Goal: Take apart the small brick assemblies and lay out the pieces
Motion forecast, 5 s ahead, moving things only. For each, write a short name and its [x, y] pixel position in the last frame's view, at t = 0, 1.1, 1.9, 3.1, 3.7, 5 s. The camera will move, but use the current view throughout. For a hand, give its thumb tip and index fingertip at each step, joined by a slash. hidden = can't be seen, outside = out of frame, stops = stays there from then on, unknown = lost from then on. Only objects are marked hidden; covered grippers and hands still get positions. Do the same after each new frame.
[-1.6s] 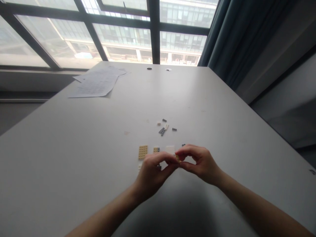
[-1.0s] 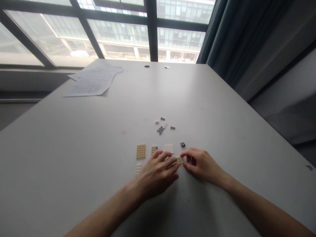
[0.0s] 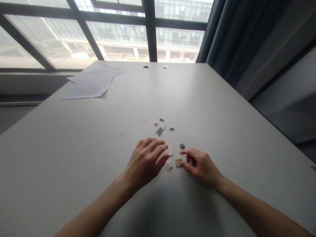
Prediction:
long grey plate: [160, 133] [168, 137] [181, 166] [181, 169] [181, 173] [180, 173]
left hand: [167, 153]/[168, 147] [164, 140]/[165, 142] [177, 169]/[180, 170] [176, 170]/[180, 166] [180, 170]/[178, 165] [182, 170]/[177, 164]
right hand: [183, 163]/[180, 155] [186, 158]/[183, 155] [186, 168]/[185, 170] [182, 180]/[186, 178] [181, 180]/[180, 167] [181, 180]/[179, 163]

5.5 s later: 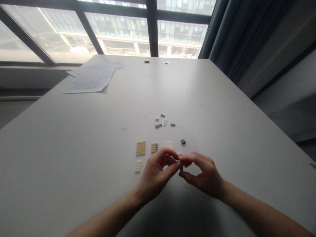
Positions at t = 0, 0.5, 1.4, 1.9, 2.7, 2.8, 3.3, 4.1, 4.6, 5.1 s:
long grey plate: [181, 168] [187, 153] [185, 155] [184, 155] [184, 156] [184, 156] [184, 156] [184, 157] [184, 158] [182, 162]
left hand: [182, 164]/[178, 159] [181, 166]/[179, 164] [185, 177]/[185, 181] [187, 181]/[187, 185] [187, 184]/[187, 187] [187, 184]/[187, 187] [188, 185]/[188, 188] [188, 187]/[189, 190] [178, 168]/[183, 164] [177, 168]/[182, 169]
right hand: [182, 172]/[180, 162] [188, 157]/[186, 150] [185, 160]/[183, 152] [184, 160]/[183, 153] [183, 161]/[182, 153] [184, 161]/[182, 154] [183, 161]/[182, 154] [184, 161]/[182, 154] [186, 163]/[180, 154] [184, 159]/[180, 165]

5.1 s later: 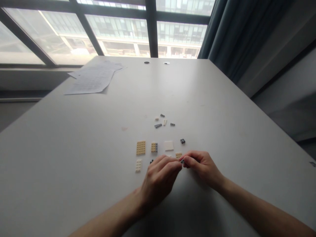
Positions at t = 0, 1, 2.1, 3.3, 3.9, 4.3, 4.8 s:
long grey plate: [182, 161] [178, 166] [186, 153] stops
short grey piece: [162, 115] [162, 115] [162, 115] [184, 156] [185, 158] [186, 157] [194, 141]
left hand: [178, 167]/[182, 168] [174, 157]/[175, 161] [160, 120]/[160, 118] [185, 158]/[181, 156] [178, 149]/[186, 157] [186, 158]/[184, 154] [168, 145]/[166, 144]
right hand: [184, 158]/[180, 164] [180, 172]/[178, 162] [189, 158]/[184, 150] [187, 158]/[185, 157] [185, 163]/[188, 157] [185, 162]/[187, 157] [196, 143]/[194, 140]

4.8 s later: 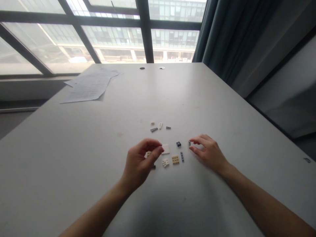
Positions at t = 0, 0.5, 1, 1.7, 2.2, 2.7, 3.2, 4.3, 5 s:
long grey plate: [154, 130] [154, 130] [154, 130] [154, 130] [154, 130] [154, 130] [154, 130] [171, 149] [191, 155]
short grey piece: [168, 128] [168, 128] [169, 128] [191, 145] [196, 138] [188, 142] stops
left hand: [162, 148]/[160, 148] [149, 129]/[147, 127] [168, 127]/[170, 128] [192, 144]/[189, 145] [179, 146]/[176, 146] [129, 146]/[126, 143] [129, 146]/[126, 144] [168, 151]/[170, 148] [185, 176]/[184, 162]
right hand: [191, 145]/[190, 142] [188, 145]/[186, 140] [188, 144]/[187, 140] [191, 148]/[190, 146] [197, 139]/[194, 138] [188, 145]/[187, 140] [189, 145]/[186, 140] [190, 149]/[188, 144] [193, 153]/[190, 153]

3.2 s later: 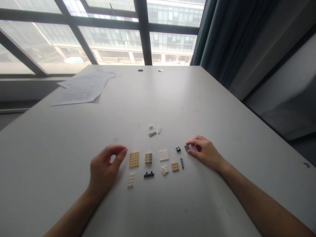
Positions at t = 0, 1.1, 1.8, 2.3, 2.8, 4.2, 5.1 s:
long grey plate: [182, 163] [182, 163] [182, 162] [186, 161] [197, 159] stops
long grey plate: [153, 134] [171, 157] [191, 162] [193, 163] [204, 155] [198, 161] [198, 160]
left hand: [125, 153]/[123, 150] [167, 159]/[170, 156] [185, 185]/[184, 169] [189, 185]/[189, 167] [201, 184]/[200, 164] [194, 182]/[197, 168] [160, 131]/[159, 129]
right hand: [189, 151]/[186, 145] [191, 156]/[189, 150] [194, 159]/[190, 159] [196, 165]/[190, 162] [206, 158]/[201, 153] [199, 166]/[196, 160] [195, 158]/[193, 156]

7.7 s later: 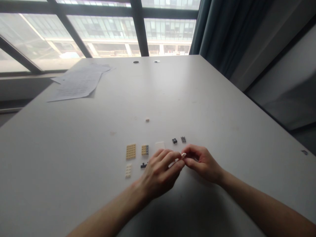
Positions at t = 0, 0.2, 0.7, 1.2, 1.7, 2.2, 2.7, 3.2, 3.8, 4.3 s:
left hand: [179, 165]/[185, 165] [179, 165]/[184, 165] [178, 164]/[183, 166] [178, 164]/[186, 159] [178, 160]/[182, 154] [179, 161]/[179, 154] [180, 162]/[180, 159] [181, 165]/[183, 156] stops
right hand: [184, 160]/[183, 160] [183, 160]/[182, 161] [183, 161]/[182, 162] [184, 161]/[183, 162] [185, 154]/[188, 158] [191, 146]/[191, 145] [191, 158]/[189, 145] [196, 153]/[189, 145] [191, 155]/[189, 147] [190, 155]/[188, 149]

